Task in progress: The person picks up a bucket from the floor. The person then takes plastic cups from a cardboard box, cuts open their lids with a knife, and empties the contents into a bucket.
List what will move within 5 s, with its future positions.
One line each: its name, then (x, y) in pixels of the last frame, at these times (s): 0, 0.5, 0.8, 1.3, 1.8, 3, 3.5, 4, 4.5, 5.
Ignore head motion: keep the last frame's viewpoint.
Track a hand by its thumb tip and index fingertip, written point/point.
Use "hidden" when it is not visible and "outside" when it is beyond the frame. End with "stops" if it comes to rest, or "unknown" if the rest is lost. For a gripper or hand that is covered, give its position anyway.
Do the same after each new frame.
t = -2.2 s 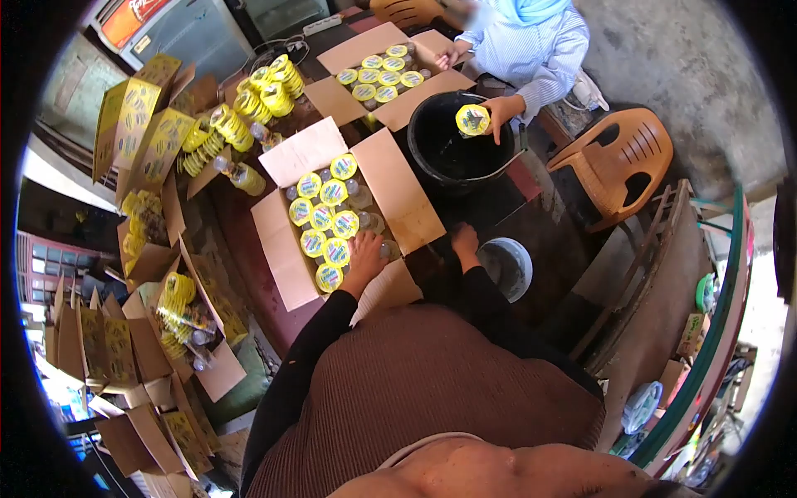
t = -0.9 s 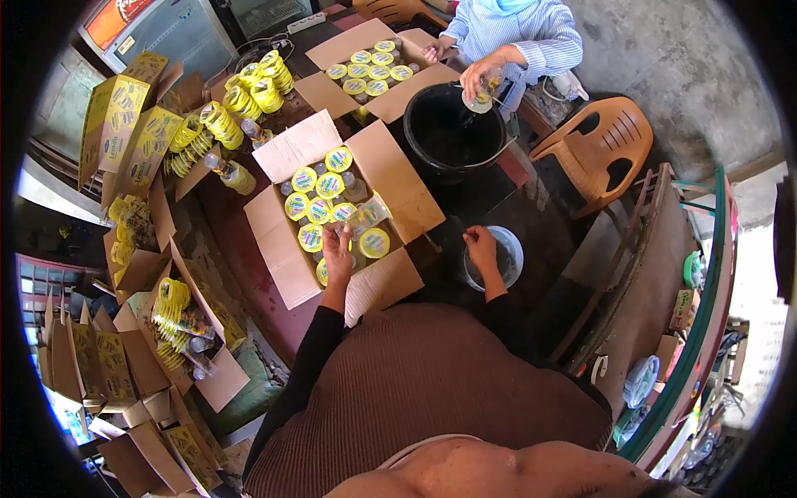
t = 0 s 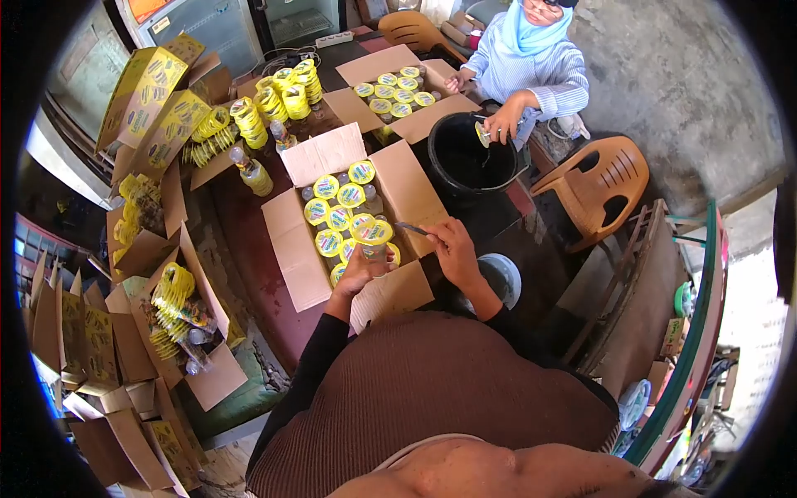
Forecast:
small knife: (415, 229) (405, 233) (406, 231) (430, 209) (455, 198) (476, 154) (490, 226) (468, 226) stops
clear plastic cup with yellow lid: (372, 238) (388, 239) (391, 234) (410, 219) (442, 204) (458, 155) (456, 160) (450, 160) (458, 158) (465, 157)
left hand: (391, 264)/(386, 241) (401, 254)/(394, 227) (405, 250)/(397, 221) (421, 237)/(409, 207) (447, 220)/(439, 194) (455, 170)/(448, 145) (454, 173)/(450, 149) (448, 174)/(444, 150) (456, 166)/(457, 144) (462, 161)/(463, 144)
right hand: (433, 233)/(427, 224) (419, 241)/(404, 227) (423, 236)/(409, 226) (455, 217)/(440, 205) (473, 209)/(462, 194) (494, 157)/(484, 153) (501, 226)/(497, 220) (475, 213)/(474, 218) (466, 151)/(460, 148) (464, 148)/(458, 145)

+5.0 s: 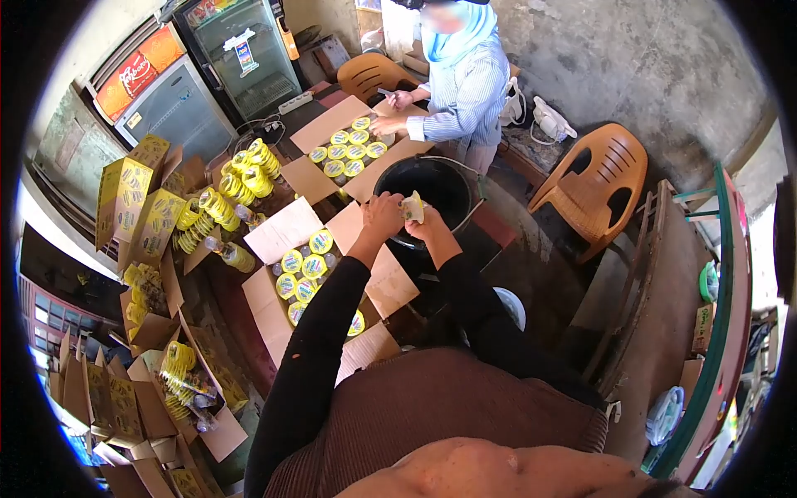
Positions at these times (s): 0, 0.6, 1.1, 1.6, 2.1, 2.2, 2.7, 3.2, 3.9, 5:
clear plastic cup with yellow lid: (411, 208) (416, 196) (424, 208) (431, 216) (429, 216) (429, 214) (432, 220) (426, 228) (425, 218) (373, 205)
left hand: (401, 216)/(400, 198) (407, 191)/(421, 191) (416, 199)/(420, 199) (416, 193)/(430, 201) (418, 200)/(421, 202) (418, 199)/(421, 202) (412, 228)/(413, 219) (401, 289)/(399, 265) (301, 326)/(281, 317) (299, 333)/(283, 322)
right hand: (416, 195)/(407, 195) (411, 209)/(415, 185) (426, 202)/(428, 194) (441, 218)/(442, 194) (435, 216)/(441, 200) (436, 214)/(441, 198) (438, 228)/(442, 215) (434, 238)/(438, 223) (426, 234)/(432, 217) (380, 219)/(383, 198)

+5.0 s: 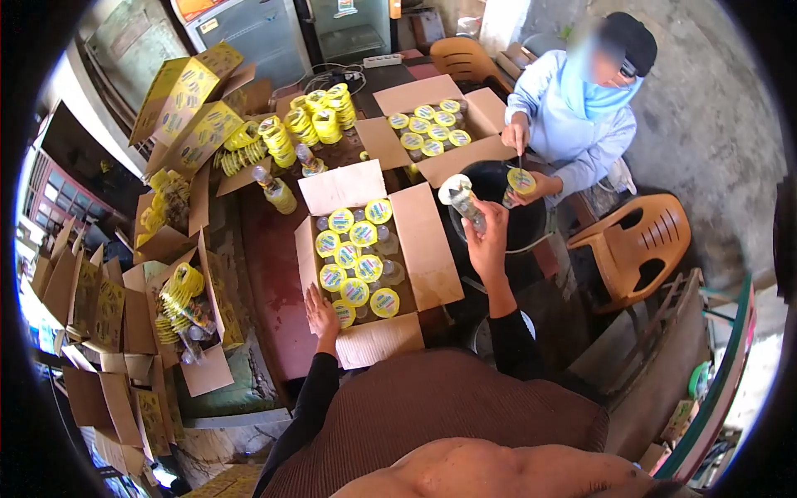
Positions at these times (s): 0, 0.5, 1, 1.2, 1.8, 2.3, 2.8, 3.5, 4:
small knife: (474, 285) (474, 285) (474, 285) (468, 280) (469, 282) (484, 303) (499, 324) (462, 434) (472, 423)
clear plastic cup with yellow lid: (461, 199) (359, 137) (353, 159) (353, 159) hidden hidden hidden hidden hidden
left hand: (324, 295)/(311, 279) (324, 296)/(310, 280) (325, 296)/(312, 280) (325, 296)/(311, 280) (383, 278)/(379, 258) (387, 269)/(391, 257) (387, 277)/(394, 262) (398, 266)/(404, 252) (394, 266)/(402, 252)
right hand: (467, 217)/(478, 198) (367, 146)/(377, 124) (428, 251)/(428, 238) (474, 281)/(476, 275) (481, 285)/(486, 276) (481, 287)/(486, 279) (500, 329)/(504, 329) (465, 439)/(466, 439) (472, 428)/(476, 428)

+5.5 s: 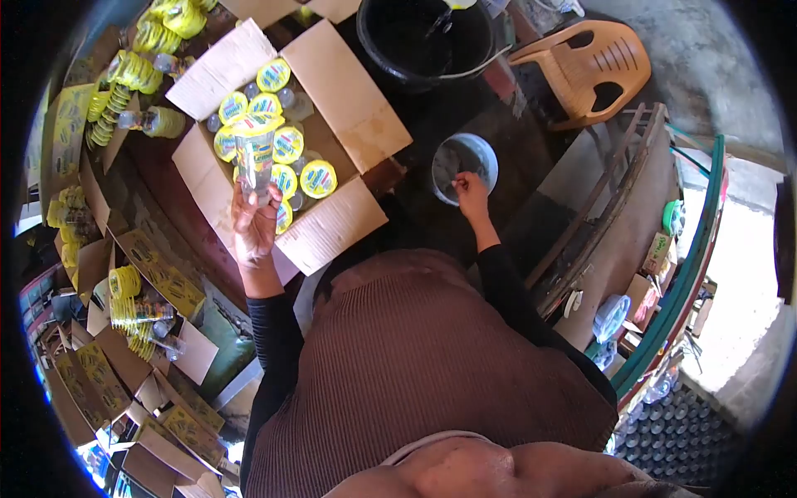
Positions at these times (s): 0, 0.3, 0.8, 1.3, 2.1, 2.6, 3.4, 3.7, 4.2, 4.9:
small knife: (452, 178) (448, 166) (439, 141) (347, 129) (333, 131) (314, 152) (454, 78) (482, 103) (475, 107) (470, 109)
clear plastic cup with yellow lid: (255, 156) (251, 155) (279, 152) (327, 140) (311, 138) (315, 140) (324, 79) (375, 43) (386, 41) (399, 46)
left hand: (251, 192)/(249, 164) (266, 195)/(256, 159) (325, 173)/(314, 154) (356, 149)/(328, 121) (338, 147)/(316, 124) (344, 161)/(325, 123) (348, 100)/(332, 69) (371, 66)/(371, 25) (379, 60)/(378, 24) (397, 46)/(388, 29)
right hand: (454, 179)/(457, 174) (442, 163)/(441, 158) (449, 142)/(449, 137) (378, 130)/(358, 116) (369, 125)/(349, 117) (329, 146)/(318, 143) (469, 83)/(468, 73) (496, 112)/(496, 103) (490, 116)/(489, 107) (483, 117)/(481, 108)

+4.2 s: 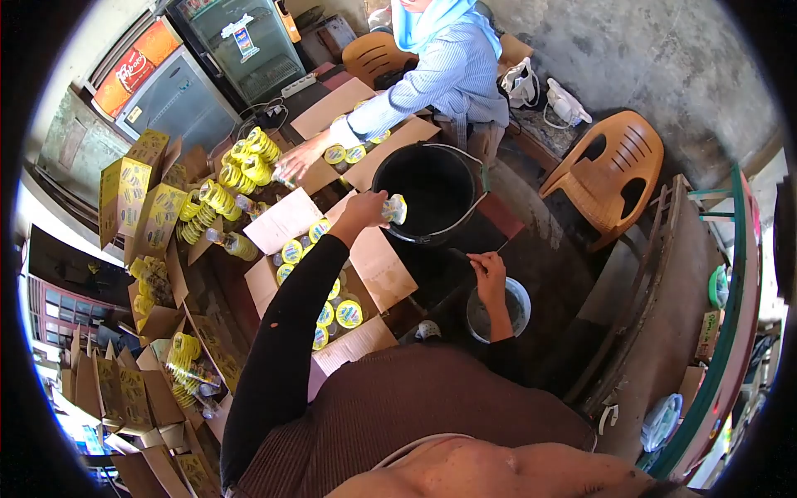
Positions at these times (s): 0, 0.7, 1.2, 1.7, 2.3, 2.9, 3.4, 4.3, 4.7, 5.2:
small knife: (460, 254) (458, 256) (451, 259) (448, 265) (447, 266) (447, 267) (444, 265) (439, 262) (445, 268) (433, 282)
clear plastic cup with yellow lid: (391, 209) (400, 212) (402, 202) (399, 212) (404, 213) (407, 215) (403, 210) (397, 214) (282, 177) (286, 191)
left hand: (386, 225)/(384, 196) (396, 213)/(390, 200) (394, 208)/(387, 194) (386, 220)/(382, 202) (386, 221)/(390, 204) (391, 225)/(399, 211) (391, 227)/(399, 210) (373, 228)/(376, 208) (272, 197)/(266, 193) (345, 291)/(327, 269)
right hand: (474, 259)/(471, 252) (469, 261)/(467, 254) (465, 261)/(461, 254) (459, 268)/(456, 262) stops

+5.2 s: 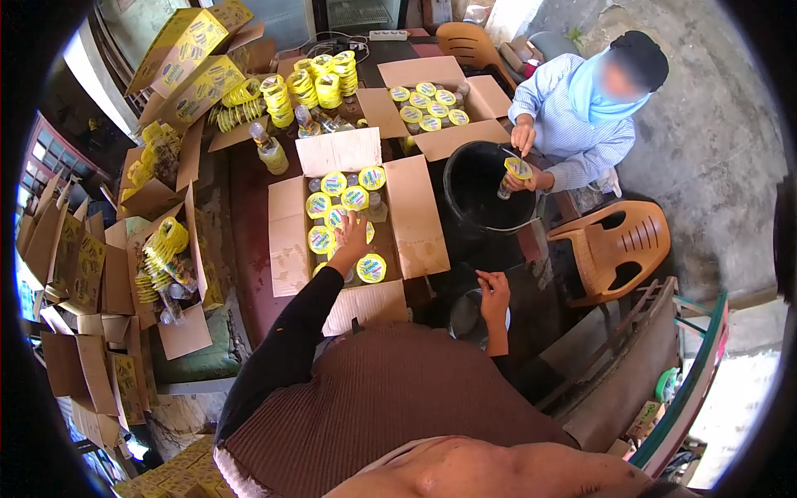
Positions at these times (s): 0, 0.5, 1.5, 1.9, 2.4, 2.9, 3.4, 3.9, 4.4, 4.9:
small knife: (471, 270) (465, 280) (436, 256) (440, 235) (493, 205) (500, 190) (500, 188) (510, 187) (489, 194) (487, 196)
clear plastic cup with yellow lid: (361, 232) (366, 232) (371, 244) (395, 227) (469, 193) (494, 181) (497, 189) (508, 192) (490, 201) (486, 203)
left hand: (373, 245)/(365, 216) (373, 243)/(372, 214) (386, 256)/(380, 223) (409, 241)/(393, 211) (473, 212)/(462, 181) (496, 202)/(486, 172) (497, 209)/(486, 180) (507, 211)/(496, 176) (492, 215)/(479, 186) (490, 216)/(475, 191)
right hand: (480, 277)/(479, 269) (476, 289)/(475, 281) (450, 262)/(449, 253) (455, 241)/(452, 233) (505, 215)/(505, 204) (509, 203)/(508, 187) (509, 203)/(507, 187) (519, 202)/(517, 186) (497, 206)/(497, 191) (493, 207)/(492, 193)

